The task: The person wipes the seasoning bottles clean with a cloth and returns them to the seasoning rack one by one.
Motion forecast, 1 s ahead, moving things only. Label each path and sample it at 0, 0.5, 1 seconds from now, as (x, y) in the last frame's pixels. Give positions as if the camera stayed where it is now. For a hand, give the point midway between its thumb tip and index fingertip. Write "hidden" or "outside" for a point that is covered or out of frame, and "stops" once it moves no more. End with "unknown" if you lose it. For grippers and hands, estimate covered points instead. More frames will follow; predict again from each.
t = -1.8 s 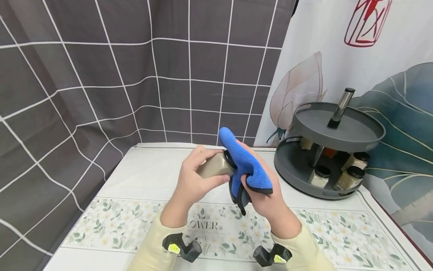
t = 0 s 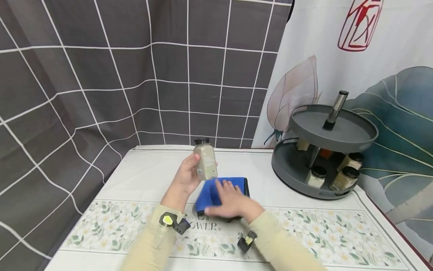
glass seasoning bottle with beige powder and black cap: (205, 160) (223, 171) (281, 146)
left hand: (208, 151) (219, 163) (195, 162)
right hand: (212, 190) (223, 162) (283, 140)

